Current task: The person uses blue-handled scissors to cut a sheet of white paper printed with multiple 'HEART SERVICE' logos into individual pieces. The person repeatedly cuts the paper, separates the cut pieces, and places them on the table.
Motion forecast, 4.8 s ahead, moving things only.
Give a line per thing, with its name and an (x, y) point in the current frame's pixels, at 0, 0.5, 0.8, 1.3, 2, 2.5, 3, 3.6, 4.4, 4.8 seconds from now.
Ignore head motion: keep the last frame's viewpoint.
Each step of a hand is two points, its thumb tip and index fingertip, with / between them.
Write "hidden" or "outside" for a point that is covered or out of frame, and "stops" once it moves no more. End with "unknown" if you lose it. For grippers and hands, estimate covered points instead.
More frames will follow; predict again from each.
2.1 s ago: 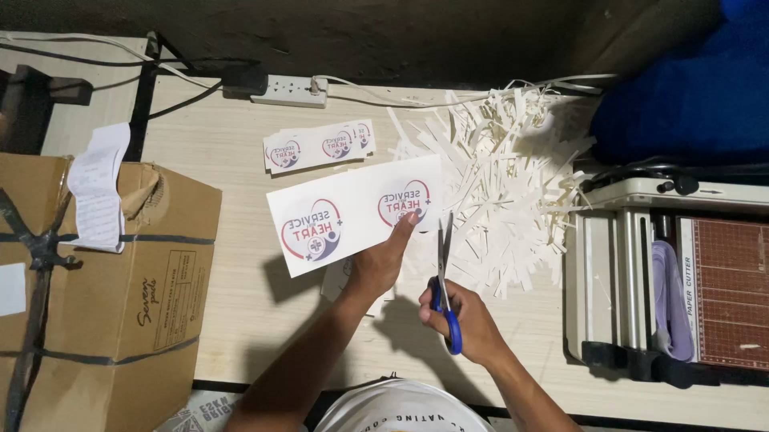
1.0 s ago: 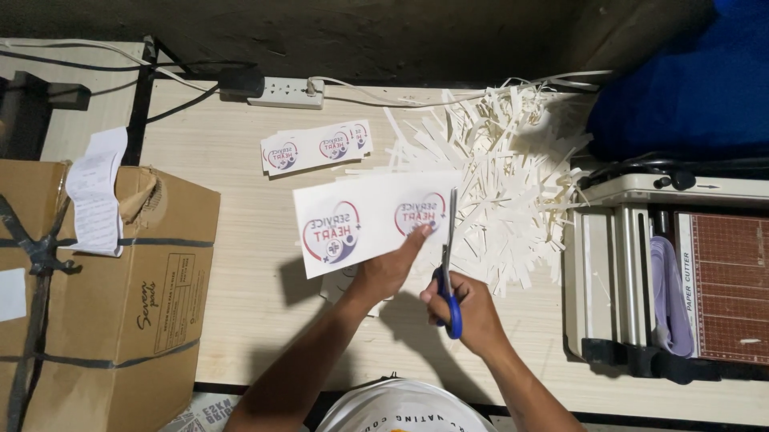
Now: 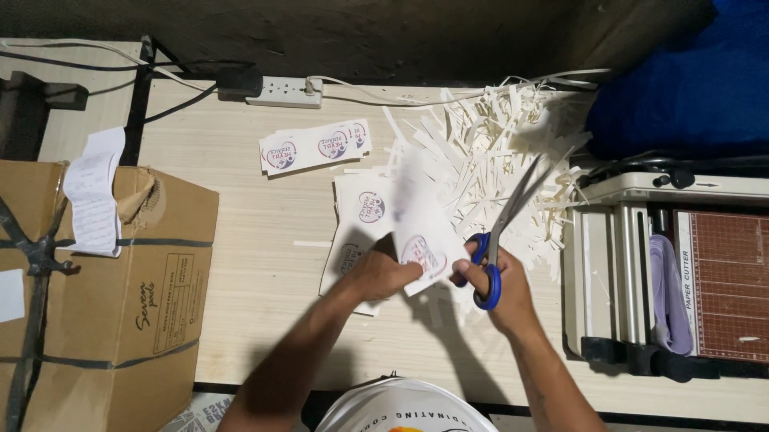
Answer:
blue-handled scissors: (496, 235) (488, 234) (448, 272) (434, 278) (442, 265) (445, 261) (453, 254) (454, 250) (466, 233) (466, 229)
white paper with two logos: (421, 222) (432, 194) (397, 154) (405, 151) (430, 165) (425, 170) (430, 189) (429, 194) (438, 212) (438, 214)
left hand: (419, 271)/(422, 261) (431, 245)/(427, 218) (405, 214)/(397, 197) (413, 211)/(406, 191) (424, 224)/(416, 200) (426, 226)/(417, 200) (430, 246)/(423, 221) (430, 250)/(424, 226) (435, 267)/(432, 243) (435, 268)/(431, 243)
right hand: (459, 262)/(462, 253) (450, 256)/(453, 253) (424, 299)/(427, 288) (415, 303)/(420, 303) (421, 292)/(424, 296) (421, 286)/(428, 294) (426, 276)/(430, 283) (427, 273)/(431, 279) (436, 255)/(435, 249) (436, 253)/(434, 253)

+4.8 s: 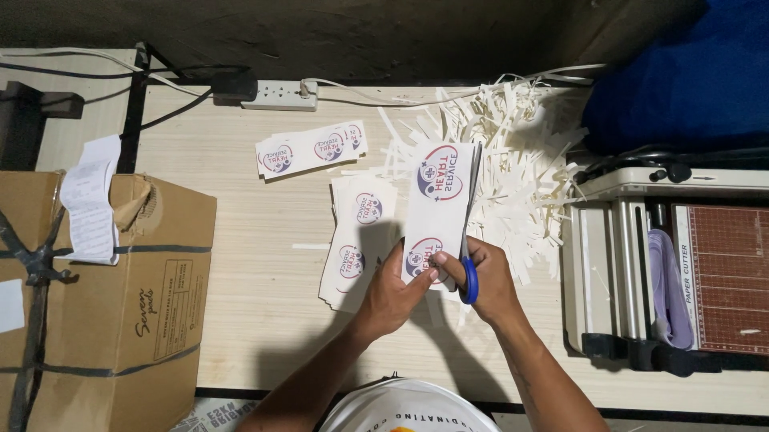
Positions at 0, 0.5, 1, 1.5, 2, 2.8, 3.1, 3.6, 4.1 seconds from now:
blue-handled scissors: (466, 230) (473, 233) (487, 246) (469, 242) (461, 231) (438, 246) (432, 258) (436, 263) (457, 236)
white paper with two logos: (437, 216) (424, 211) (427, 232) (401, 253) (315, 167) (308, 146) stops
white paper with two logos: (359, 235) (359, 235) (359, 235) (359, 235) (359, 235) (359, 235) (354, 229) (362, 220) (371, 244)
left hand: (435, 270)/(431, 245) (432, 265)/(427, 239) (382, 238)/(386, 226) (366, 243)/(370, 240) (287, 182)/(291, 180) (328, 214)/(317, 210) (346, 243)/(328, 232) (345, 225)/(341, 221) (402, 266)/(400, 257)
right hand: (436, 255)/(434, 255) (442, 260)/(444, 259) (460, 279)/(468, 280) (450, 276)/(457, 275) (442, 258)/(444, 259) (416, 271)/(428, 273) (412, 283)/(425, 286) (415, 285)/(426, 288) (431, 262)/(435, 262)

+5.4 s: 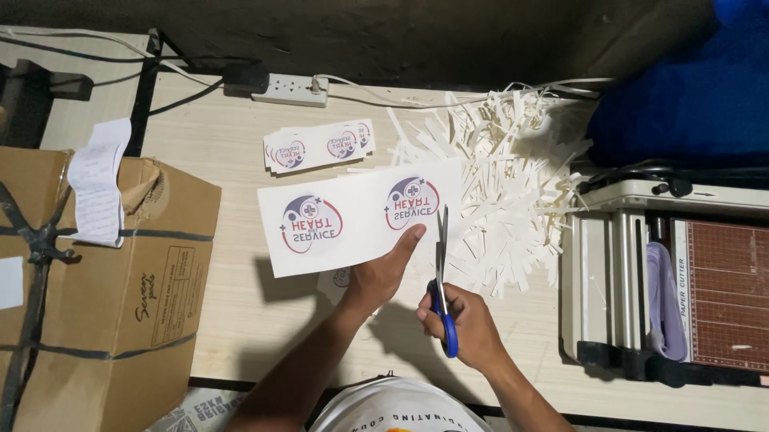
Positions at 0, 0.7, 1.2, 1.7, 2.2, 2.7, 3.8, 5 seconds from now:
blue-handled scissors: (441, 286) (455, 265) (455, 263) (457, 261) (494, 235) (447, 272) (439, 277) (449, 261)
white paper with two logos: (359, 217) (370, 227) (372, 227) (373, 223) (431, 198) (403, 155) (408, 150) (426, 168)
left hand: (421, 231)/(417, 218) (436, 238)/(433, 221) (437, 243)/(434, 229) (433, 244)/(430, 232) (427, 250)/(432, 235) (405, 209)/(398, 198) (411, 207)/(405, 190) (422, 223)/(419, 205)
right hand: (421, 313)/(424, 314) (426, 292)/(432, 292) (428, 286)/(433, 294) (430, 284)/(436, 293) (454, 259)/(456, 257) (423, 300)/(426, 293) (417, 304)/(422, 305) (423, 283)/(432, 295)

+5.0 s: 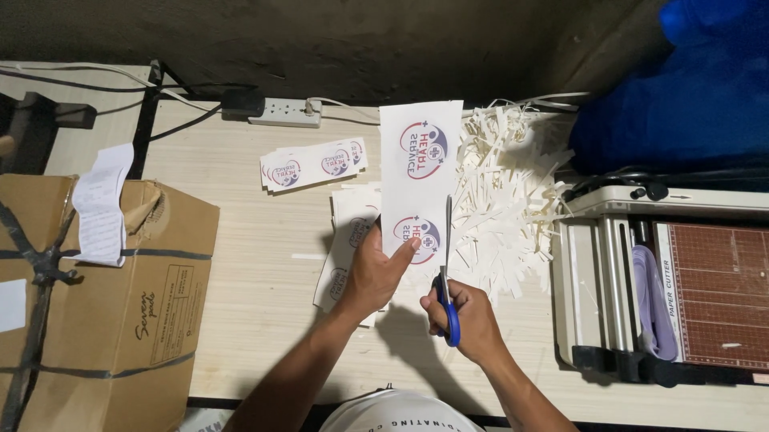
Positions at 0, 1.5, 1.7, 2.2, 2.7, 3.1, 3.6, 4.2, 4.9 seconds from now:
blue-handled scissors: (446, 275) (463, 253) (462, 252) (469, 241) (538, 207) (512, 223) (451, 261) (435, 281) (442, 270)
white paper with two logos: (419, 187) (432, 216) (432, 218) (437, 231) (441, 264) (417, 239) (361, 231) (359, 225) (370, 231)
left hand: (418, 240)/(414, 222) (430, 269)/(426, 252) (429, 270)/(427, 254) (433, 279)/(428, 259) (408, 298)/(407, 264) (356, 236)/(374, 224) (413, 235)/(410, 229) (412, 226)/(411, 222) (422, 238)/(418, 228)
right hand: (422, 297)/(431, 309) (435, 273)/(433, 275) (436, 273)/(434, 276) (441, 261)/(439, 264) (492, 234)/(494, 231) (472, 247)/(471, 245) (425, 289)/(429, 284) (416, 306)/(420, 310) (418, 295)/(425, 302)

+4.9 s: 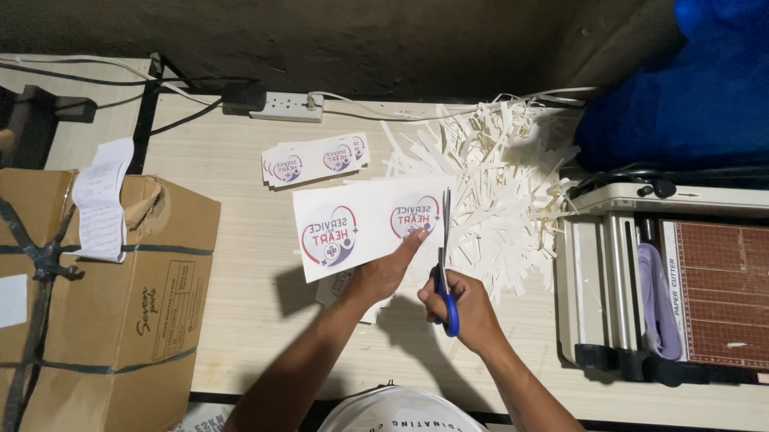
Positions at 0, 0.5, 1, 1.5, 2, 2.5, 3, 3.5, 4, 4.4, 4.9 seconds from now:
blue-handled scissors: (445, 266) (447, 260) (488, 241) (475, 242) (434, 288) (434, 282) (442, 270) (444, 267) (453, 261) (455, 259) (466, 247)
white paper with two logos: (373, 227) (377, 231) (396, 218) (418, 201) (400, 165) (403, 163) (422, 177) (423, 180) (433, 205) (434, 206) (439, 223)
left hand: (424, 234)/(420, 225) (429, 238)/(425, 231) (419, 265)/(430, 242) (422, 247)/(413, 229) (408, 217)/(402, 200) (411, 217)/(405, 199) (420, 230)/(413, 207) (423, 233)/(416, 212) (430, 252)/(425, 232) (431, 254)/(426, 234) (438, 272)/(435, 250)
right hand: (420, 292)/(427, 299) (420, 284)/(431, 295) (452, 267)/(453, 258) (441, 266)/(449, 262) (413, 315)/(419, 312) (415, 306)/(421, 314) (419, 296)/(424, 302) (418, 293)/(428, 305) (425, 283)/(427, 283) (427, 283)/(430, 290) (438, 269)/(434, 264)

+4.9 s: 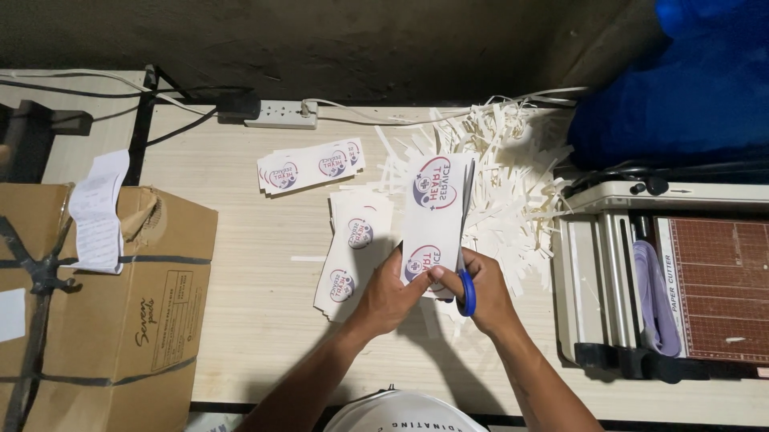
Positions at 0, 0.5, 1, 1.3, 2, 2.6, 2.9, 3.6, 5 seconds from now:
blue-handled scissors: (461, 246) (460, 243) (459, 243) (465, 246) (480, 237) (452, 263) (448, 266) (438, 272) (433, 279)
white paper with two logos: (434, 223) (432, 225) (431, 228) (413, 221) (384, 249) (304, 167) (305, 163) stops
white paper with two logos: (350, 259) (350, 259) (350, 259) (350, 259) (350, 259) (350, 259) (350, 259) (293, 237) (313, 199)
left hand: (435, 272)/(431, 250) (432, 274)/(431, 253) (432, 275)/(430, 256) (424, 268)/(424, 249) (354, 252)/(358, 243) (291, 180)/(293, 179) (290, 189)/(265, 184) (338, 248)/(322, 243) (391, 224)/(380, 217)
right hand: (434, 269)/(431, 264) (433, 267)/(432, 269) (431, 268)/(430, 269) (433, 272)/(438, 274) (456, 258)/(458, 263) (431, 282)/(438, 289) (428, 287)/(436, 294) (419, 295)/(429, 304) (408, 307)/(415, 297)

